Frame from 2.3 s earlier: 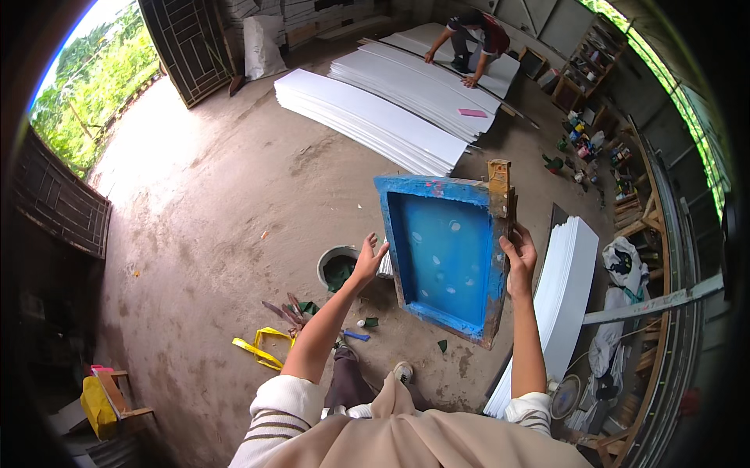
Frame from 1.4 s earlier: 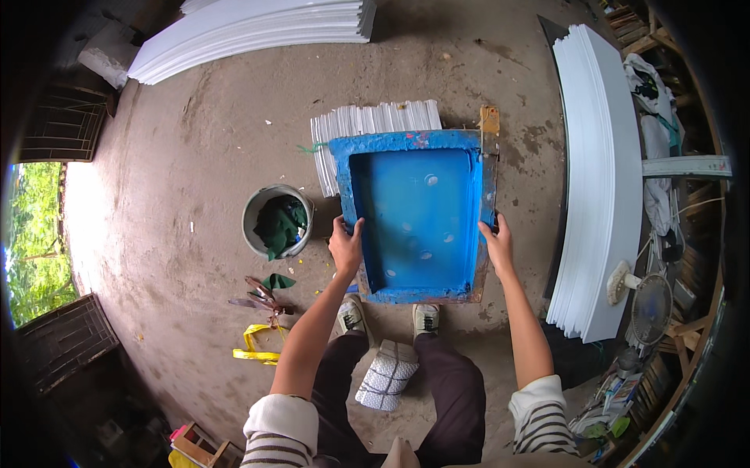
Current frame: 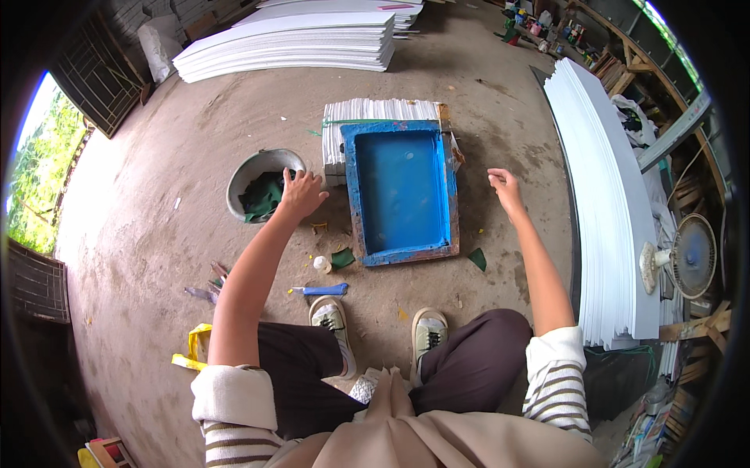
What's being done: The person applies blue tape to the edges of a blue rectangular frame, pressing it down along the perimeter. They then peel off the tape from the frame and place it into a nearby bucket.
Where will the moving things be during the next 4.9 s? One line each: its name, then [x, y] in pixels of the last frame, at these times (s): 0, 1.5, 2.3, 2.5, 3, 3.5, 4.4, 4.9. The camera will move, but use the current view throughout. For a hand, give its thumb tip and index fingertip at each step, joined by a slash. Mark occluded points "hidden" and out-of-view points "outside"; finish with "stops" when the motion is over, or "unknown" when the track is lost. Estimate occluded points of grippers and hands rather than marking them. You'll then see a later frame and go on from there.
left hand: [326, 195]/[317, 183] [361, 251]/[348, 231] [360, 247]/[348, 229] [361, 246]/[348, 229] [361, 247]/[348, 229] [352, 222]/[351, 207] [432, 250]/[429, 241] [443, 253]/[434, 250]
right hand: [489, 175]/[488, 171] [366, 256]/[373, 257] [367, 251]/[373, 252] [368, 250]/[372, 250] [370, 249]/[371, 248] [458, 200]/[456, 198] [451, 254]/[456, 252] [447, 255]/[456, 257]

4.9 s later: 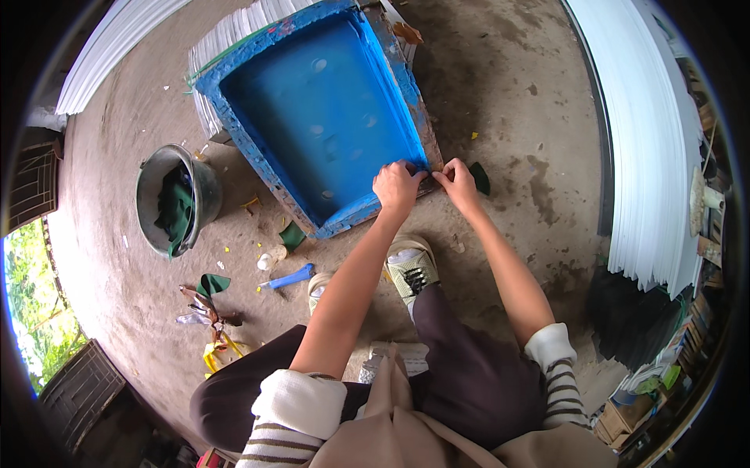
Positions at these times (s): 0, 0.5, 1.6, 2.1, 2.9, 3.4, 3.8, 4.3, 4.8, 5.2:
left hand: [424, 176]/[411, 174] [424, 174]/[413, 172] [373, 205]/[369, 195] [354, 56]/[345, 50] [359, 41]/[350, 44] [360, 42]/[346, 47] [352, 40]/[348, 44] [360, 39]/[347, 47] [292, 130]/[282, 112] [275, 152]/[256, 127]
right hand: [431, 174]/[445, 174] [431, 173]/[448, 169] [435, 173]/[451, 173] [387, 55]/[406, 34] [380, 55]/[403, 40] [378, 52]/[400, 39] [376, 51]/[398, 38] [379, 57]/[402, 41] [394, 81]/[416, 50] [414, 100]/[430, 70]

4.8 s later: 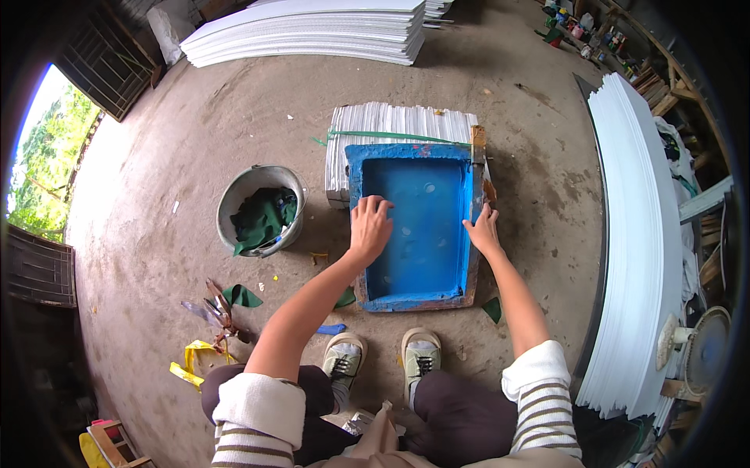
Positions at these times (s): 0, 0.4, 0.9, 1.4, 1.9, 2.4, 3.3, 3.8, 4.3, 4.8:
blue screen-printing frame: [414, 226] [415, 229] [407, 253] [407, 253] [407, 253] [406, 240] stops
left hand: [389, 222]/[390, 206] [365, 229]/[364, 204] [353, 238]/[358, 208] [345, 253]/[348, 232] [391, 203]/[397, 181] [411, 189]/[414, 166] [412, 191]/[417, 169] [456, 206]/[448, 200] [448, 198]/[442, 199] [449, 198]/[443, 198]
right hand: [465, 219]/[488, 201] [472, 238]/[491, 220] [485, 244]/[495, 234] [472, 236]/[480, 234] [457, 217]/[463, 212] [459, 199]/[463, 199] [458, 209]/[470, 205] [472, 220]/[477, 214] [462, 216]/[469, 212] [456, 217]/[468, 212]

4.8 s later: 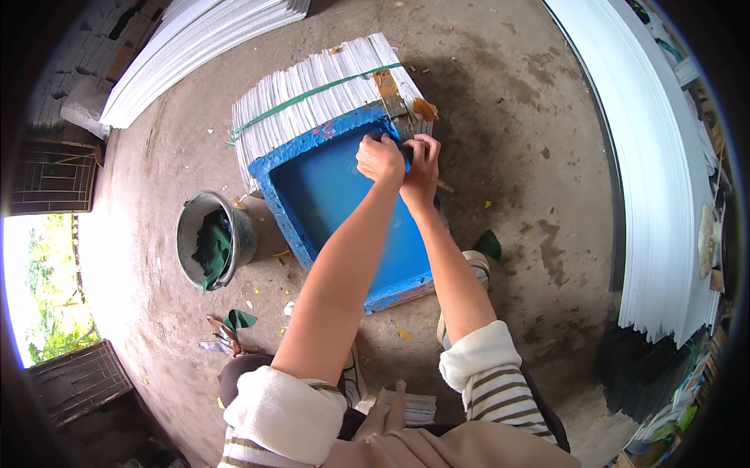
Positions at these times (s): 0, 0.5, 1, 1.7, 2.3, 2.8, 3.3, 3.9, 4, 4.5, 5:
blue screen-printing frame: [348, 208] [352, 211] [366, 212] [372, 209] [367, 211] [356, 207] [349, 208] stops
left hand: [385, 137]/[379, 139] [387, 142]/[383, 138] [388, 186]/[385, 151] [399, 180]/[397, 143] [404, 159]/[403, 138] [403, 138]/[391, 140] [392, 139]/[387, 138] stops
right hand: [397, 157]/[408, 145] [402, 154]/[406, 141] [403, 144]/[413, 135] [412, 139]/[424, 127] [416, 143]/[416, 136] [406, 157]/[413, 140] [408, 159]/[407, 143] [405, 157]/[409, 142] [402, 159]/[406, 143] [409, 159]/[407, 143] [400, 163]/[408, 143]

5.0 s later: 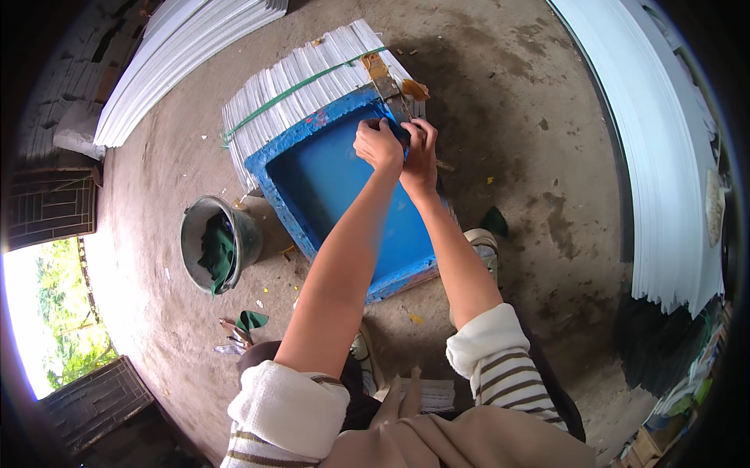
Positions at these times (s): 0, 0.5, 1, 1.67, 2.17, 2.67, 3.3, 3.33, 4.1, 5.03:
blue screen-printing frame: [346, 193] [347, 192] [345, 194] [355, 198] [371, 196] [371, 196] [377, 196] [376, 194] [369, 194] [358, 195]
left hand: [385, 119]/[377, 122] [385, 119]/[380, 124] [384, 119]/[374, 120] [379, 156]/[384, 135] [398, 160]/[392, 125] [397, 159]/[391, 123] [401, 161]/[390, 125] [401, 160]/[390, 124] [399, 159]/[389, 124] [404, 147]/[395, 127]
right hand: [397, 146]/[402, 125] [390, 146]/[405, 124] [400, 142]/[406, 124] [399, 132]/[403, 120] [409, 122]/[412, 114] [407, 117]/[413, 116] [409, 124]/[417, 114] [409, 123]/[416, 114] [407, 116]/[413, 110] [430, 133]/[442, 123]

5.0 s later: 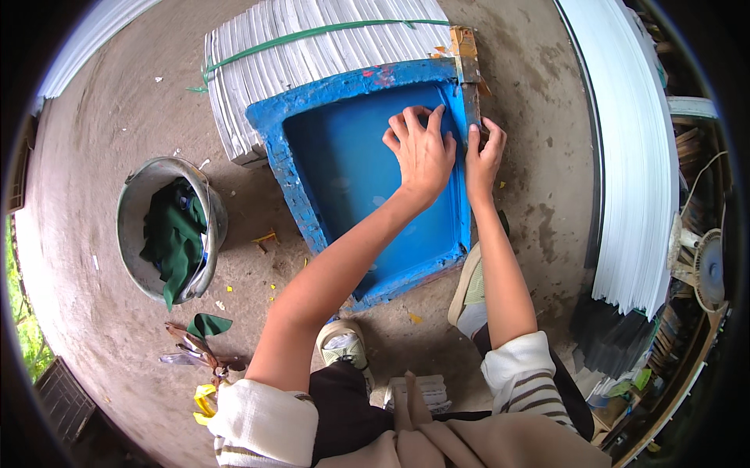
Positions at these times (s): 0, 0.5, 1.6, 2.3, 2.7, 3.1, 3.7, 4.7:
left hand: [446, 136]/[441, 111] [440, 112]/[429, 106] [449, 198]/[438, 170] [452, 191]/[437, 165] [459, 187]/[446, 170] [412, 195]/[430, 171] [413, 198]/[431, 174] [449, 159]/[454, 151]
right hand: [471, 127]/[481, 120] [475, 130]/[477, 119] [471, 165]/[474, 153] [469, 165]/[472, 153] [470, 165]/[479, 150] [448, 172]/[459, 169] [449, 165]/[460, 161] [451, 174]/[460, 169]

